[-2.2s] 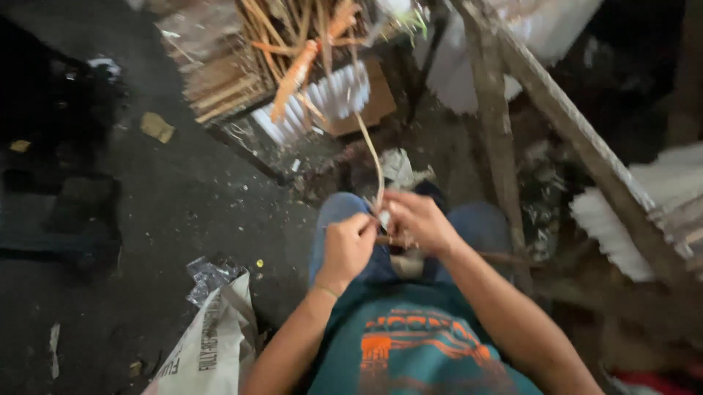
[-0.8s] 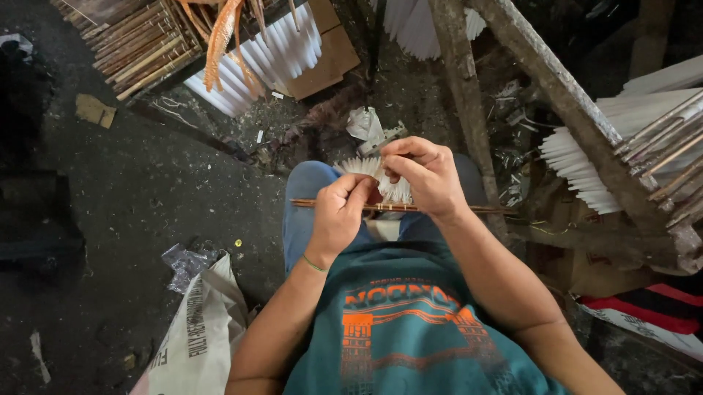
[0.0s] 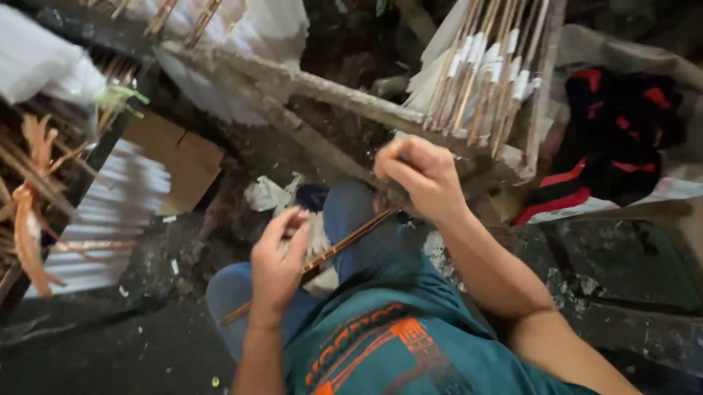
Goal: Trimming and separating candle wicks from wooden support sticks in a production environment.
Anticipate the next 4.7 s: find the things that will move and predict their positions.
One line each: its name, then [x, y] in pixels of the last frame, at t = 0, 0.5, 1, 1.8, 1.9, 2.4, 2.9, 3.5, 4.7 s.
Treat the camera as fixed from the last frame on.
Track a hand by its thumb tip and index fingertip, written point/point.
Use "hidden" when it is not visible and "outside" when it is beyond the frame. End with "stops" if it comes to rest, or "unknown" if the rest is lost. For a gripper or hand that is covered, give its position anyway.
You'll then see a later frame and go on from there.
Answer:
thin orange tying strip: [388, 181] [437, 209] [437, 212] [315, 228] [284, 234] [214, 280] [222, 278] [233, 295] [273, 231]
single long wooden stick: [450, 60] [476, 14] outside outside outside outside outside outside outside
small bunch of thin white candles: hidden [460, 21] outside [174, 301] [171, 338] [202, 371] [215, 338] [227, 337] [220, 346]
left hand: [305, 227]/[301, 211] [450, 97]/[433, 71] [414, 69]/[408, 68] [135, 329]/[130, 308] [137, 372]/[121, 367] [180, 394]/outside [206, 353]/[199, 334] [210, 343]/[210, 310] [214, 340]/[223, 308]
right hand: [375, 161]/[376, 166] [436, 186]/[434, 189] [435, 191]/[432, 193] [302, 208]/[305, 210] [267, 207]/[273, 212] [201, 290]/[199, 287] [206, 284]/[204, 278] [246, 305]/[227, 306] [224, 300]/[233, 291]

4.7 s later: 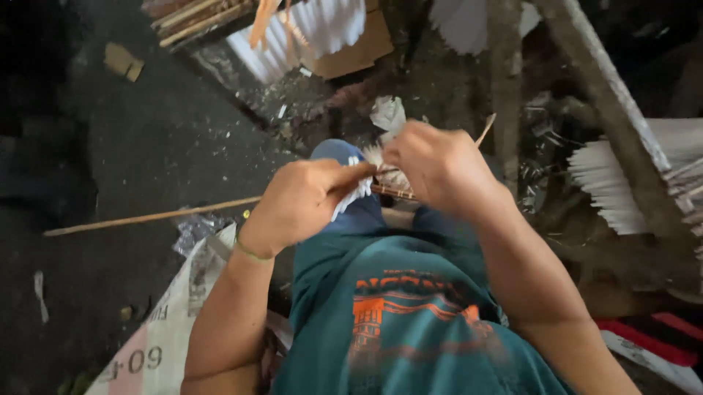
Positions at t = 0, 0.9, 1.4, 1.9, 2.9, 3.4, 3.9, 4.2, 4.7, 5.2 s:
thin orange tying strip: [475, 140] [384, 155] [389, 151] [394, 147] [376, 176] [366, 191] [379, 202] [376, 196] [371, 184] [364, 169]
single long wooden stick: [225, 205] [234, 219] [226, 213] [215, 228] [197, 221] [148, 175] outside hidden hidden hidden
small bunch of thin white candles: [354, 189] [355, 185] [352, 187] [357, 188] [360, 189] [363, 186] [374, 191] [373, 186] [350, 203] [340, 211]
left hand: [357, 180]/[380, 164] [329, 177]/[320, 187] [348, 170]/[314, 185] [352, 172]/[333, 179] [362, 174]/[326, 186] [356, 182]/[320, 200] [327, 37]/[312, 64] outside [351, 174]/[351, 155] [316, 170]/[338, 182]
right hand: [388, 158]/[392, 159] [375, 163]/[375, 156] [369, 165]/[366, 156] [368, 174]/[365, 174] [379, 177]/[363, 169] [371, 192]/[367, 200] [390, 213]/[388, 213] [386, 202]/[383, 205] [345, 184]/[347, 191] [377, 155]/[390, 123]

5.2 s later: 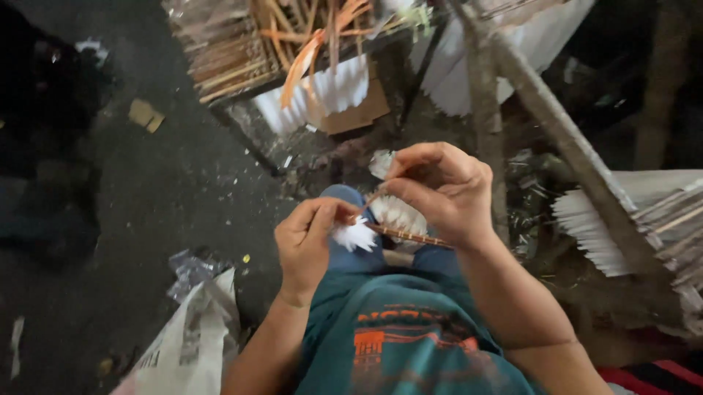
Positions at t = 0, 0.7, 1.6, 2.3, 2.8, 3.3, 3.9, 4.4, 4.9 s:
thin orange tying strip: [373, 197] [342, 205] [354, 200] [356, 212] [357, 219] hidden hidden hidden hidden
small bunch of thin white candles: [354, 234] [346, 240] [342, 268] hidden hidden hidden hidden hidden [378, 247]
left hand: [332, 199]/[351, 210] [343, 200]/[356, 203] [358, 208]/[369, 197] [340, 210]/[338, 230] [345, 222]/[347, 218] [349, 223]/[345, 231] [348, 218]/[346, 216] [342, 208]/[340, 228] [358, 220]/[368, 208]
right hand: [385, 185]/[395, 159] [344, 219]/[340, 214] [346, 203]/[352, 204] [377, 192]/[371, 196] [368, 220]/[372, 217] [390, 199]/[386, 204] [376, 215]/[372, 208] [373, 227]/[365, 227] [391, 202]/[384, 199]

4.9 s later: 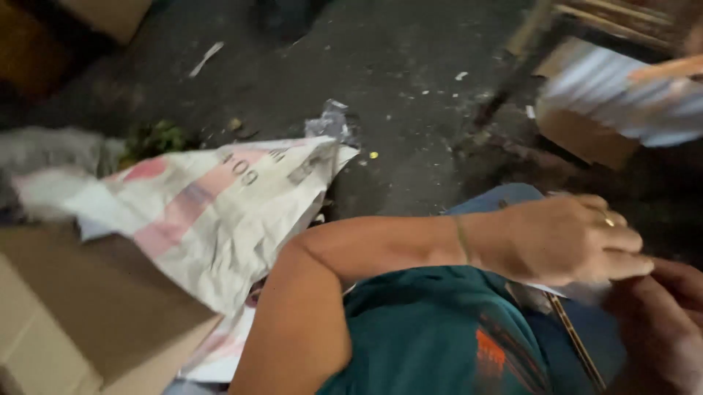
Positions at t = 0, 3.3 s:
small bunch of thin white candles: [577, 292] [536, 259]
left hand: [620, 263]/[648, 267] [490, 192]/[516, 178]
right hand: [631, 272]/[622, 260] [645, 253]/[635, 230]

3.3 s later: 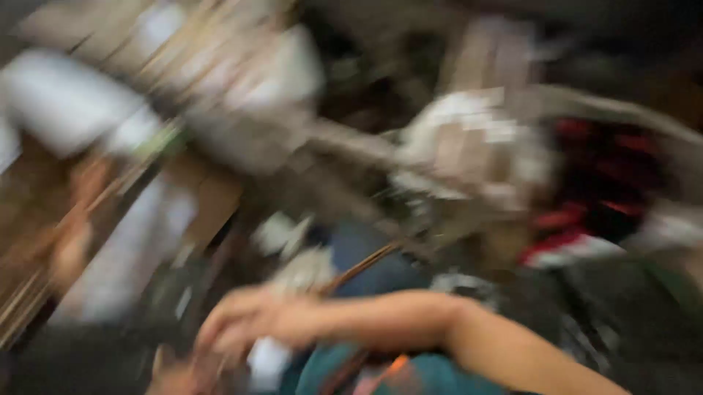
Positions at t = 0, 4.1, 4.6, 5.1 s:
small bunch of thin white candles: [267, 358] hidden outside outside

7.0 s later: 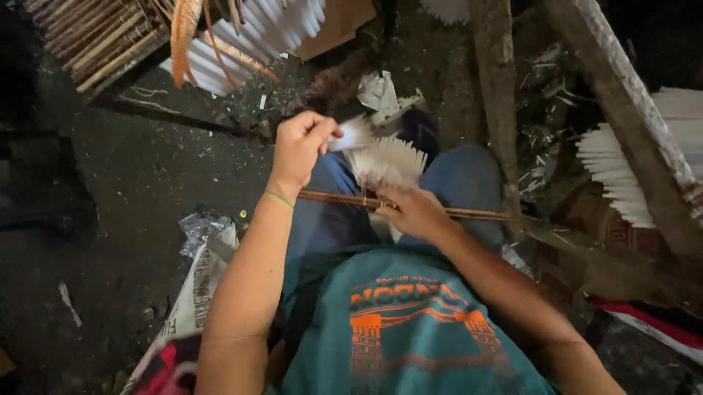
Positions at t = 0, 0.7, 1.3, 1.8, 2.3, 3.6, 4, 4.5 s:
small bunch of thin white candles: [351, 134] [284, 123] [349, 135] hidden hidden hidden hidden hidden
wooden rods with tied white candle bundles: [387, 181] [374, 160] [390, 156] hidden hidden outside outside outside
left hand: [332, 121]/[337, 131] [322, 132]/[327, 133] [314, 151]/[311, 145] [327, 145]/[327, 145] [325, 148]/[324, 145] [327, 146]/[325, 141] [326, 151]/[325, 148] [324, 152]/[322, 148]
right hand: [379, 208]/[380, 192] [377, 176]/[378, 163] [422, 181]/[417, 145] unknown

